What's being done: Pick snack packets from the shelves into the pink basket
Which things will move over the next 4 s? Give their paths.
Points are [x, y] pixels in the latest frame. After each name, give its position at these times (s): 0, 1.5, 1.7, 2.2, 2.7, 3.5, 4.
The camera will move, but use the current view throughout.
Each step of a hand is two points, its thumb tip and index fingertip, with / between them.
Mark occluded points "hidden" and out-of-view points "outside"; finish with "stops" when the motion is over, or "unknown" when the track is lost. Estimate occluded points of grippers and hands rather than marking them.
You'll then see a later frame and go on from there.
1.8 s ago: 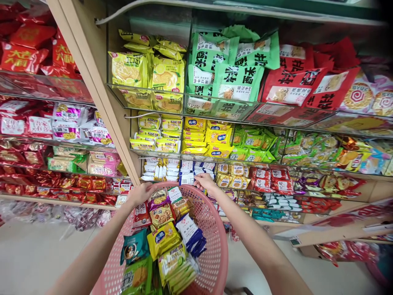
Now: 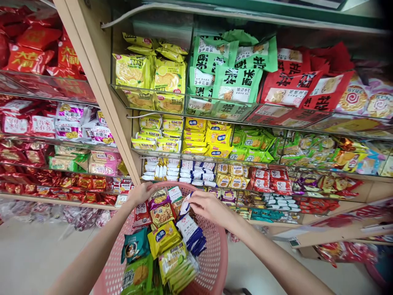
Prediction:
blue and white snack packet: [185, 206] [193, 201] [194, 199] [205, 197] [206, 216] [204, 224] [204, 225]
right hand: [192, 205]/[186, 207] [203, 197]/[196, 195] [207, 193]/[202, 193] [211, 187]/[210, 190] [208, 211]/[207, 209] [207, 218]/[205, 220] [208, 220]/[205, 221]

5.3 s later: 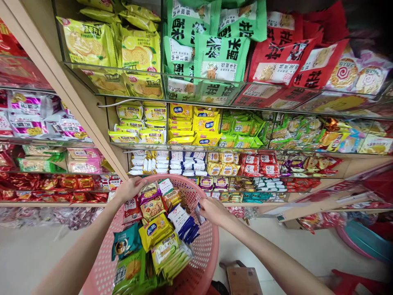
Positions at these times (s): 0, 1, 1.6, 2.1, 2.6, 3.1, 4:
blue and white snack packet: [200, 213] [207, 218] [203, 235] [202, 243] [203, 246] [201, 247] [198, 247]
right hand: [204, 209]/[202, 210] [216, 212]/[218, 216] [209, 234]/[206, 237] [208, 240]/[206, 247] [211, 245]/[210, 254] [210, 246]/[208, 253] [208, 244]/[205, 229]

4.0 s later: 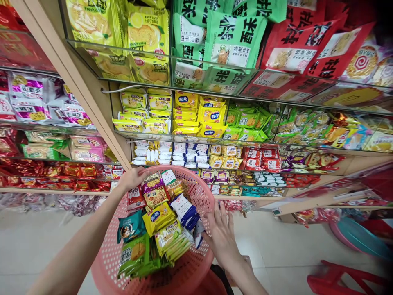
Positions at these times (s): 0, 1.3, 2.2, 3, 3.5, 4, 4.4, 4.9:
right hand: [209, 231]/[206, 217] [209, 232]/[205, 237] [207, 228]/[203, 234] [207, 241]/[205, 242] [196, 165]/[193, 165] unknown

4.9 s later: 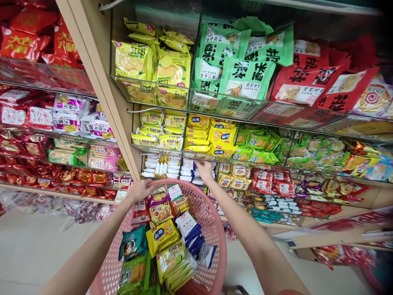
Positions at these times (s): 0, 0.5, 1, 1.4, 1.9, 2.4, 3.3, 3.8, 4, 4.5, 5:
blue and white snack packet: hidden [197, 168] [196, 168] [196, 168] [194, 180] [193, 174] [195, 175] [208, 207] [205, 217] [206, 223] [207, 225]
right hand: [195, 160]/[195, 163] [196, 163]/[195, 164] [204, 167]/[203, 168] [204, 166]/[204, 168] [195, 178]/[197, 180] [199, 173]/[200, 176] [201, 171]/[201, 174] [214, 204]/[214, 210] [213, 213]/[212, 219] [211, 222]/[209, 222] [211, 224]/[209, 222]

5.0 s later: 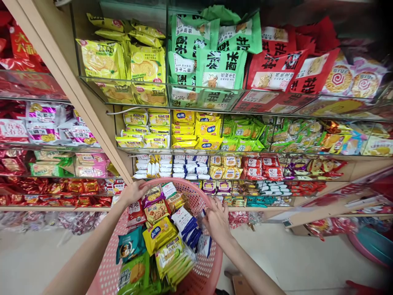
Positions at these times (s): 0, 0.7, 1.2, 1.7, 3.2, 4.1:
pink plastic basket: [157, 245] [158, 245] [160, 246] [160, 243] [153, 256] [150, 254]
blue and white snack packet: [204, 246] [205, 245] [204, 244] [203, 244] [202, 256] [200, 255]
blue and white snack packet: [203, 218] [203, 216] [203, 214] [202, 215] [200, 226] [196, 225]
left hand: [151, 184]/[147, 186] [151, 185]/[147, 186] [150, 183]/[146, 185] [148, 181]/[146, 184] [144, 186]/[143, 186] [135, 190]/[133, 191]
right hand: [206, 216]/[205, 215] [206, 215]/[205, 210] [205, 215]/[205, 211] [206, 216]/[205, 214] [206, 252]/[202, 245] [208, 250]/[204, 243]

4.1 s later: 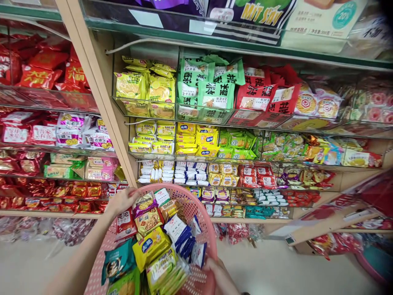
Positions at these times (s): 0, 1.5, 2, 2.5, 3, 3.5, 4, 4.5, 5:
pink plastic basket: [152, 252] [167, 236] [172, 223] [166, 226] [150, 258] [151, 257] [150, 256] [148, 245] [142, 246]
blue and white snack packet: [198, 254] [210, 262] [206, 262] [202, 262] [198, 262] [197, 260] [192, 260] [188, 260] [184, 261]
blue and white snack packet: [195, 226] [208, 236] [210, 231] [204, 230] [197, 230] [196, 228] [196, 227] [190, 225] [185, 225]
left hand: [140, 191]/[138, 193] [163, 183]/[160, 187] [165, 183]/[161, 188] [160, 182]/[155, 186] [148, 183]/[144, 185] [150, 181]/[145, 184] [148, 181]/[143, 182] [142, 180]/[139, 183] [136, 182]/[133, 184]

